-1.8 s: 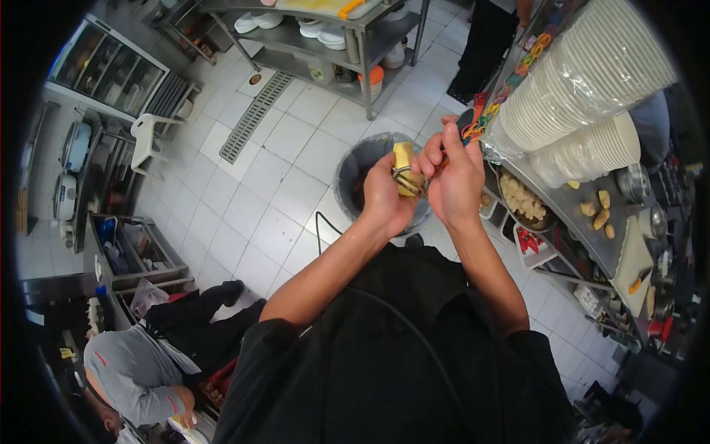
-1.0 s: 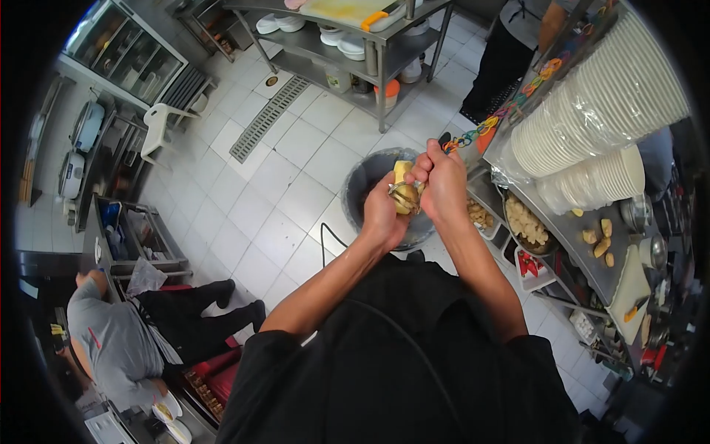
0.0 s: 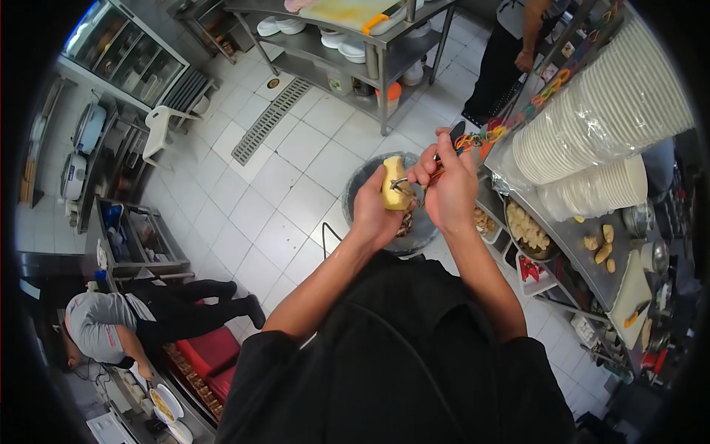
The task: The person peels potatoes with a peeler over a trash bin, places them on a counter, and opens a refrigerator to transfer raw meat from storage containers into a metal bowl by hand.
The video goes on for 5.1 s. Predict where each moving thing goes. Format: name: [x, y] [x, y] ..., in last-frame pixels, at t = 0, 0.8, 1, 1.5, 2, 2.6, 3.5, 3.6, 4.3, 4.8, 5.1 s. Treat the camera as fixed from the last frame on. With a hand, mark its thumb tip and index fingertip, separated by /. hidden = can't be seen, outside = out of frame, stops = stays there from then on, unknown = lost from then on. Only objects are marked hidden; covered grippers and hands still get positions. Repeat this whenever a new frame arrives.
partly peeled potato: [394, 183] [402, 183] [395, 191] [381, 197] [403, 188] [395, 204] [423, 227] [443, 234] [571, 242] [579, 230] [590, 229]
peeler on a colorful chain: [430, 164] [427, 172] [423, 160] [420, 145] [434, 173] [427, 147] [456, 194] [465, 197] hidden hidden hidden
left hand: [381, 167]/[402, 169] [388, 171]/[400, 168] [381, 175]/[394, 174] [368, 179]/[391, 183] [391, 174]/[412, 173] [390, 184]/[408, 189] [445, 225]/[449, 227] [472, 236]/[474, 231] [586, 263]/[589, 248] [585, 249]/[595, 236] [599, 255]/[607, 245]
right hand: [448, 135]/[438, 135] [439, 137]/[434, 145] [431, 131]/[429, 143] [424, 122]/[422, 124] [451, 140]/[441, 140] [432, 125]/[431, 134] [452, 192]/[455, 196] [459, 197]/[462, 200] [514, 300]/[513, 292] [534, 340]/[534, 335] [557, 311]/[555, 305]

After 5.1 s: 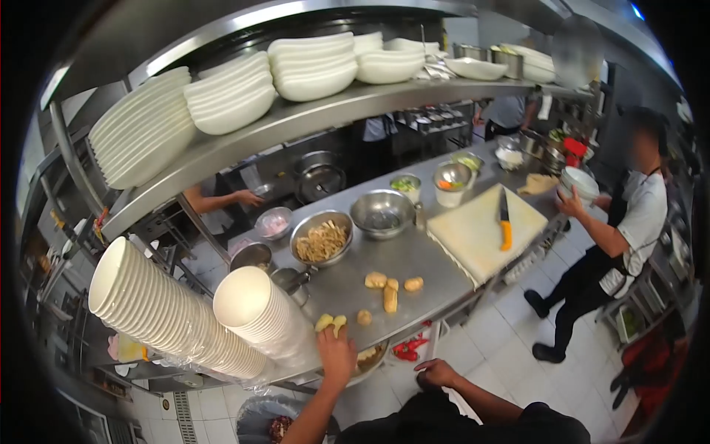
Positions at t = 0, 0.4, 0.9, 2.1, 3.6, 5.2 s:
left hand: [352, 337]/[345, 325] [395, 202]/[394, 188] [405, 63]/[409, 49] [386, 65]/[387, 51] [465, 75]/[451, 84] [323, 29]/[324, 25]
right hand: [422, 374]/[417, 372] [441, 320]/[434, 322] [483, 275]/[470, 271] [537, 90]/[537, 84] [497, 71]/[496, 66] [419, 15]/[407, 8]

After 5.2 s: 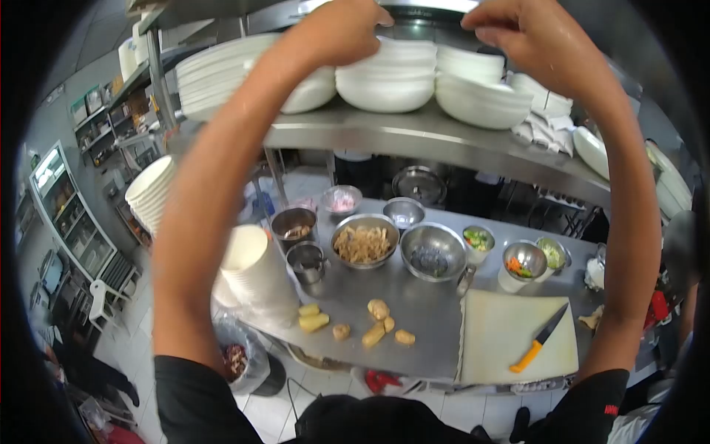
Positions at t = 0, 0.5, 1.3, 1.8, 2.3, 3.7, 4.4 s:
white serving dish: hidden hidden [294, 215] [353, 295] [358, 283] stops
metal colander bowl: [365, 241] [365, 241] [363, 241] [369, 229] [368, 228] [367, 214] [369, 229]
pile of fried food strips: [363, 244] [363, 244] [361, 244] [366, 234] [365, 235] [355, 280] [357, 279]

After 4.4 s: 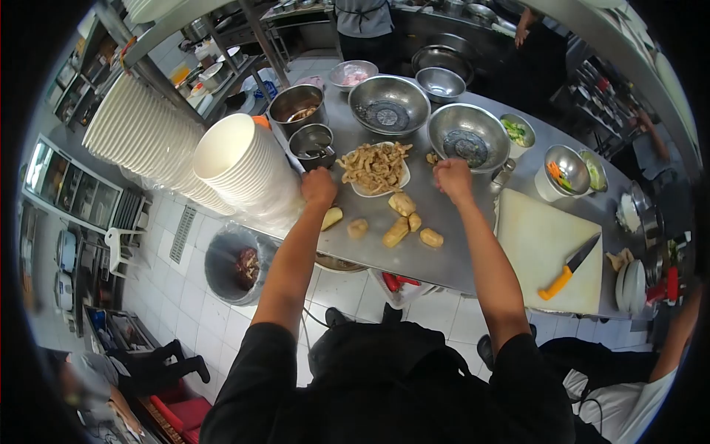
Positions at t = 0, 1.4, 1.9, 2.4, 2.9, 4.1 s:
white serving dish: [379, 175] [377, 175] [376, 173] [406, 166] [300, 268] outside
pile of fried food strips: [375, 165] [374, 165] [374, 167] [401, 159] [298, 258] outside
left hand: [324, 180]/[323, 178] [355, 213]/[347, 202] [320, 262]/[315, 254] [261, 319]/[257, 315] [202, 402]/[202, 397] outside
right hand: [438, 166]/[438, 169] [405, 177]/[415, 167] [405, 170]/[405, 180] [435, 173]/[433, 167] [317, 287]/[323, 260] [153, 439]/[154, 440]

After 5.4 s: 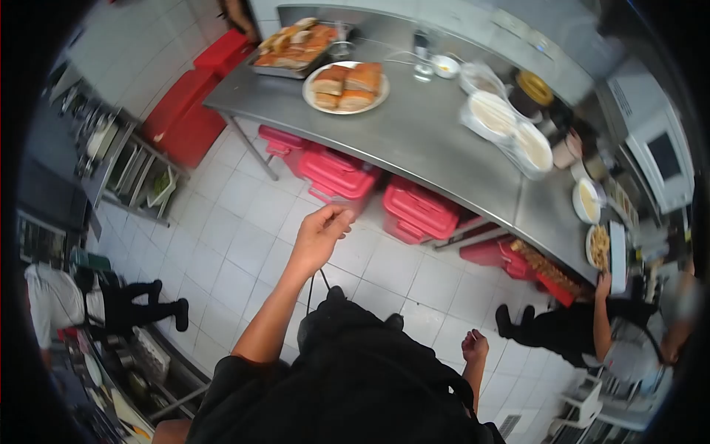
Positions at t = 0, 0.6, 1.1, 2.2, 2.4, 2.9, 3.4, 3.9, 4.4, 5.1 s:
left hand: [332, 208]/[337, 210] [127, 272]/[137, 270] [116, 363]/[122, 360] outside outside outside outside outside outside outside
right hand: [476, 328]/[474, 329] [307, 203]/[307, 207] [257, 219]/[260, 223] [208, 435]/[210, 432] outside outside outside unknown

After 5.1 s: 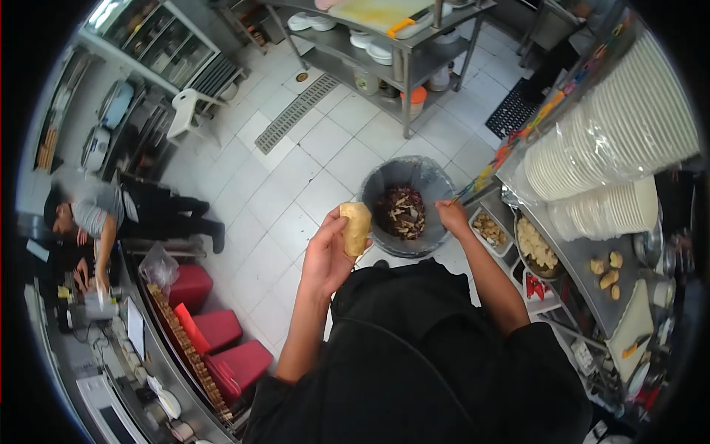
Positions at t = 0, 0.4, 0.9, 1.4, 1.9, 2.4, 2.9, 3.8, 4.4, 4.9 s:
partly peeled potato: [354, 228] [359, 229] [353, 223] [350, 211] [373, 196] [384, 198] [396, 213] [398, 221] [383, 200] [385, 200]
peeler on a colorful chain: [446, 205] [456, 221] [429, 216] [414, 168] [394, 198] [400, 194] [420, 145] [429, 153] [410, 187] [405, 187]
left hand: [342, 217]/[353, 206] [352, 213]/[369, 202] [336, 203]/[356, 199] [329, 193]/[349, 188] [357, 182]/[386, 181] [366, 182]/[385, 195] [378, 191]/[401, 194] [391, 209]/[401, 203] [367, 182]/[382, 187] [368, 182]/[384, 186]
right hand: [437, 203]/[440, 205] [455, 217]/[451, 218] [427, 220]/[426, 204] [413, 169]/[413, 142] [395, 185]/[391, 157] [398, 178]/[398, 156] [410, 137]/[414, 127] [423, 149]/[427, 137] [414, 171]/[414, 155] [406, 170]/[408, 156]

